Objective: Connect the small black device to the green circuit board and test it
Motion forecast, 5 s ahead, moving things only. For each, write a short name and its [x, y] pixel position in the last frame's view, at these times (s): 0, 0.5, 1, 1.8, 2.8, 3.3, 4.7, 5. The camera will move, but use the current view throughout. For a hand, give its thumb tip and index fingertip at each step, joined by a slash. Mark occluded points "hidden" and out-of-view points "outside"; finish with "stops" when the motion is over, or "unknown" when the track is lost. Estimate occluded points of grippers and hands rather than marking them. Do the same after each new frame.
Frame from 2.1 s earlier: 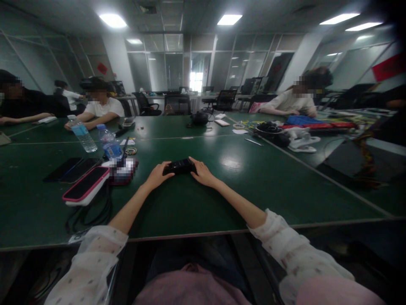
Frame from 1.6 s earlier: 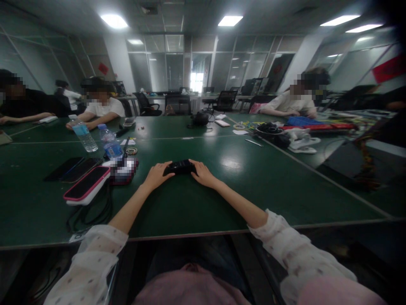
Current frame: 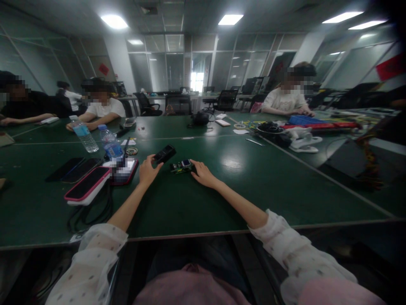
small black device casing: [164, 156] [165, 161] [165, 161] [174, 161] [180, 163] stops
left hand: [162, 163]/[155, 156] [163, 167]/[157, 160] [163, 167]/[157, 160] [169, 167]/[166, 157] [172, 170]/[170, 158] [173, 174]/[171, 161] [174, 174]/[172, 167] [174, 174]/[172, 166]

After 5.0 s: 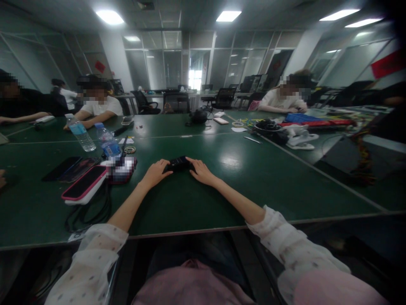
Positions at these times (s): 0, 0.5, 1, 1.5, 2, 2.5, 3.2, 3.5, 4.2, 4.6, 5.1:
left hand: [172, 172]/[171, 164] [174, 175]/[171, 167] [173, 174]/[171, 167] [173, 174]/[173, 168] [173, 173]/[175, 167] [173, 173]/[175, 167] [175, 174]/[173, 163] [176, 173]/[171, 158] [171, 165]/[169, 158] [168, 163]/[168, 158] [174, 171]/[170, 160]
right hand: [192, 170]/[187, 157] [192, 170]/[187, 157] [193, 172]/[178, 165] [187, 175]/[175, 171] [178, 172]/[172, 160] [178, 172]/[173, 158] [179, 172]/[176, 161] [179, 172]/[176, 161] [180, 171]/[183, 157] [183, 168]/[185, 159] [184, 168]/[185, 160]

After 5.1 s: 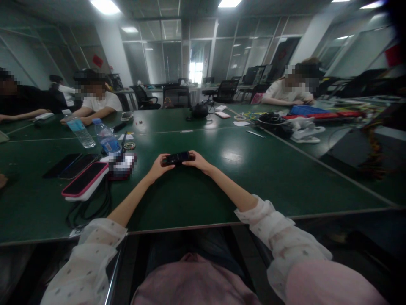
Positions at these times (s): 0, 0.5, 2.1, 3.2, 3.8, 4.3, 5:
right hand: [184, 164]/[185, 155] [184, 166]/[184, 154] [195, 154]/[194, 149] [198, 151]/[197, 148] [197, 154]/[195, 151] [185, 160]/[184, 154] [189, 164]/[186, 154]

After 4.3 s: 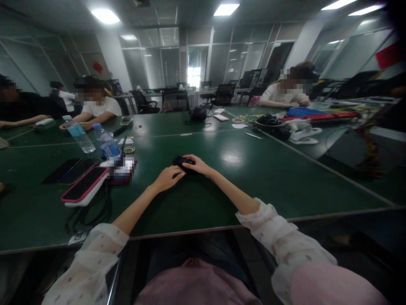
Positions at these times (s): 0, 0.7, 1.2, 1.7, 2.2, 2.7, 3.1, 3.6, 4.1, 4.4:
small black device casing: [181, 163] [176, 166] [177, 165] [178, 160] [188, 149] [189, 154] [190, 155] [188, 157] [186, 153] [181, 158]
left hand: [183, 173]/[185, 174] [173, 172]/[173, 163] [173, 174]/[171, 161] [172, 167]/[170, 155] [160, 159]/[160, 152] [162, 161]/[165, 159] [172, 175]/[170, 164] [171, 175]/[171, 164] [157, 158]/[162, 158] [160, 162]/[153, 166]
right hand: [184, 164]/[183, 157] [188, 168]/[186, 158] [187, 172]/[183, 159] [187, 166]/[184, 152] [190, 155]/[194, 144] [194, 160]/[196, 150] [194, 160]/[196, 150] [193, 162]/[194, 152] [190, 160]/[193, 152] [187, 165]/[187, 153]

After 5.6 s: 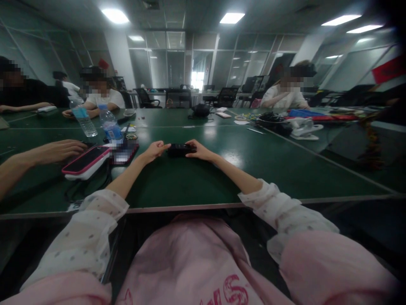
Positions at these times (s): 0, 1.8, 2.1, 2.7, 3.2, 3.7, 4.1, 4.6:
small black device casing: [181, 150] [182, 151] [181, 150] [181, 144] [180, 137] [181, 144] stops
right hand: [187, 157]/[186, 145] [188, 158]/[187, 146] [188, 158]/[187, 146] [188, 151]/[187, 140] [186, 145]/[187, 131] [189, 150]/[188, 138] stops

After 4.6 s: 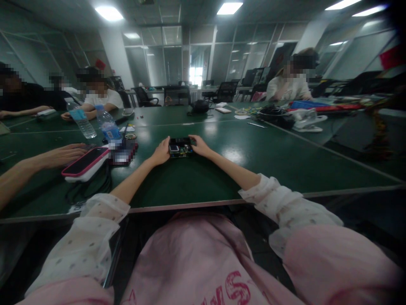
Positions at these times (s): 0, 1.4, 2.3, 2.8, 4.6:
left hand: [170, 153]/[171, 137] [167, 144]/[171, 136] [176, 155]/[171, 138] [176, 155]/[170, 138] [161, 135]/[171, 142]
right hand: [190, 146]/[188, 136] [193, 144]/[188, 139] [186, 153]/[185, 138] [186, 153]/[185, 139] [194, 131]/[191, 137]

